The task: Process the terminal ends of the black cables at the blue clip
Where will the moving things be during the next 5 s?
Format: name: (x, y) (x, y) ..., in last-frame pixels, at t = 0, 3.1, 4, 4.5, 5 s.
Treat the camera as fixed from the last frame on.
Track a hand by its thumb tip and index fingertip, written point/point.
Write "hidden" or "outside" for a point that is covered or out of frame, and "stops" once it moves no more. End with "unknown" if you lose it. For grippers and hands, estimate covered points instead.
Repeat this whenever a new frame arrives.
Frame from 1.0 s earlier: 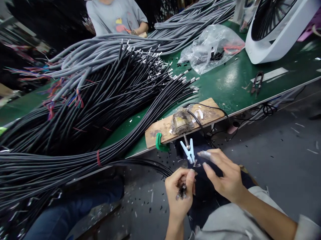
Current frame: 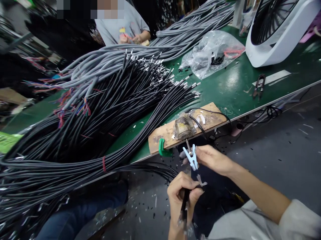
small bunch of black cables: (170, 174) hidden (165, 186) (168, 183) (168, 178)

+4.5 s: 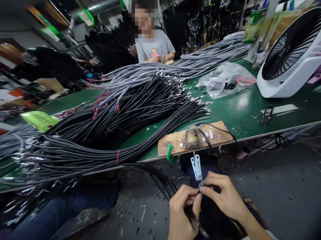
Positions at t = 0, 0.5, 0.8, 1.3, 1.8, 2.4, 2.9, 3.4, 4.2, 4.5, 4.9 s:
small bunch of black cables: (170, 188) (170, 184) (170, 183) (170, 184) (169, 179) (167, 173) (167, 176) (168, 181) (169, 184) (171, 188) (172, 184)
left hand: (199, 195)/(201, 197) (198, 190)/(201, 200) (196, 188)/(199, 206) (191, 186)/(195, 204) (202, 199)/(199, 207) (200, 189)/(195, 193) (201, 191)/(200, 195) (202, 199)/(204, 198) (200, 191)/(203, 206) (202, 192)/(204, 210) (204, 193)/(198, 206)
right hand: (200, 187)/(202, 193) (201, 181)/(199, 190) (204, 179)/(200, 181) (200, 190)/(203, 187) (203, 191)/(206, 205) (195, 154)/(190, 165) (210, 155)/(201, 163) (202, 187)/(202, 196) (202, 188)/(202, 182) (203, 190)/(201, 177) (201, 183)/(205, 192)

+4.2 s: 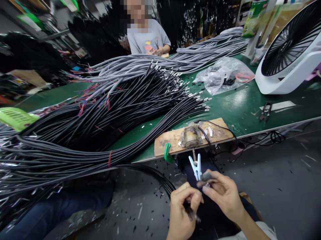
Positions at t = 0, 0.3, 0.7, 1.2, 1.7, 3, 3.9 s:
small bunch of black cables: (168, 185) (170, 189) (170, 185) (167, 181) (163, 176) (167, 186) (167, 185)
left hand: (200, 191)/(203, 207) (202, 192)/(204, 210) (204, 194)/(198, 207) (200, 193)/(199, 201) (197, 185)/(196, 193) (199, 193)/(199, 198) (198, 191)/(199, 200)
right hand: (203, 189)/(202, 182) (204, 192)/(201, 177) (201, 184)/(205, 192) (204, 190)/(204, 185) (197, 155)/(189, 168) (201, 188)/(198, 196) (200, 186)/(206, 183)

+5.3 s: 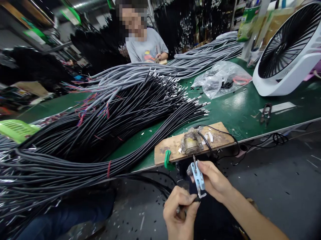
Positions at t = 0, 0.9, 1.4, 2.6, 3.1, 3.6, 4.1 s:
small bunch of black cables: (163, 187) (167, 196) (167, 195) stops
left hand: (196, 198)/(193, 209) (205, 198)/(201, 203) (204, 203)/(207, 213) (204, 199)/(199, 214) (205, 200)/(200, 214) (207, 204)/(202, 208) (208, 208)/(202, 215)
right hand: (197, 161)/(189, 176) (203, 193)/(203, 202) (203, 194)/(202, 197) (206, 193)/(206, 190) (205, 188)/(206, 194) (204, 194)/(203, 200) (204, 200)/(212, 216)

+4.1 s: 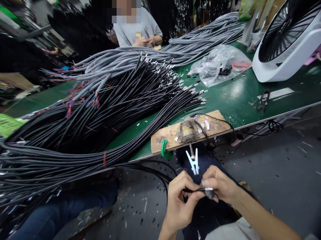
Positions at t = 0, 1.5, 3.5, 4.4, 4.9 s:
small bunch of black cables: (165, 179) (162, 177) (137, 199) stops
black cable bundle with red tie: (105, 159) (105, 159) (123, 106) (139, 125) (106, 148)
left hand: (203, 190)/(198, 197) (198, 190)/(198, 194) (217, 205)/(228, 168) (218, 209)/(215, 200) (184, 182)/(186, 185)
right hand: (200, 184)/(208, 197) (208, 155)/(199, 161) (141, 112)/(139, 109) (207, 132)/(204, 128) (187, 182)/(187, 182)

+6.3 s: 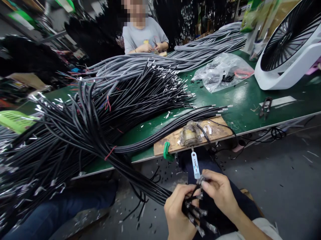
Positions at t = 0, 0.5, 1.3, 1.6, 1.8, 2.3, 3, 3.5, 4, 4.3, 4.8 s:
left hand: (195, 193)/(198, 192) (193, 193)/(197, 194) (192, 187)/(193, 204) (201, 199)/(198, 202) (201, 194)/(195, 203) (198, 182)/(197, 185) (196, 192)/(198, 206) (201, 191)/(198, 202) (198, 180)/(195, 189) (198, 191)/(197, 196) (201, 195)/(200, 196)
right hand: (198, 183)/(201, 189) (198, 184)/(196, 184) (199, 182)/(198, 194) (202, 189)/(205, 199) (199, 158)/(204, 170) (196, 151)/(187, 164) (201, 197)/(199, 194) (198, 172)/(205, 180) (196, 154)/(190, 167) (207, 157)/(201, 165) (200, 192)/(199, 192)

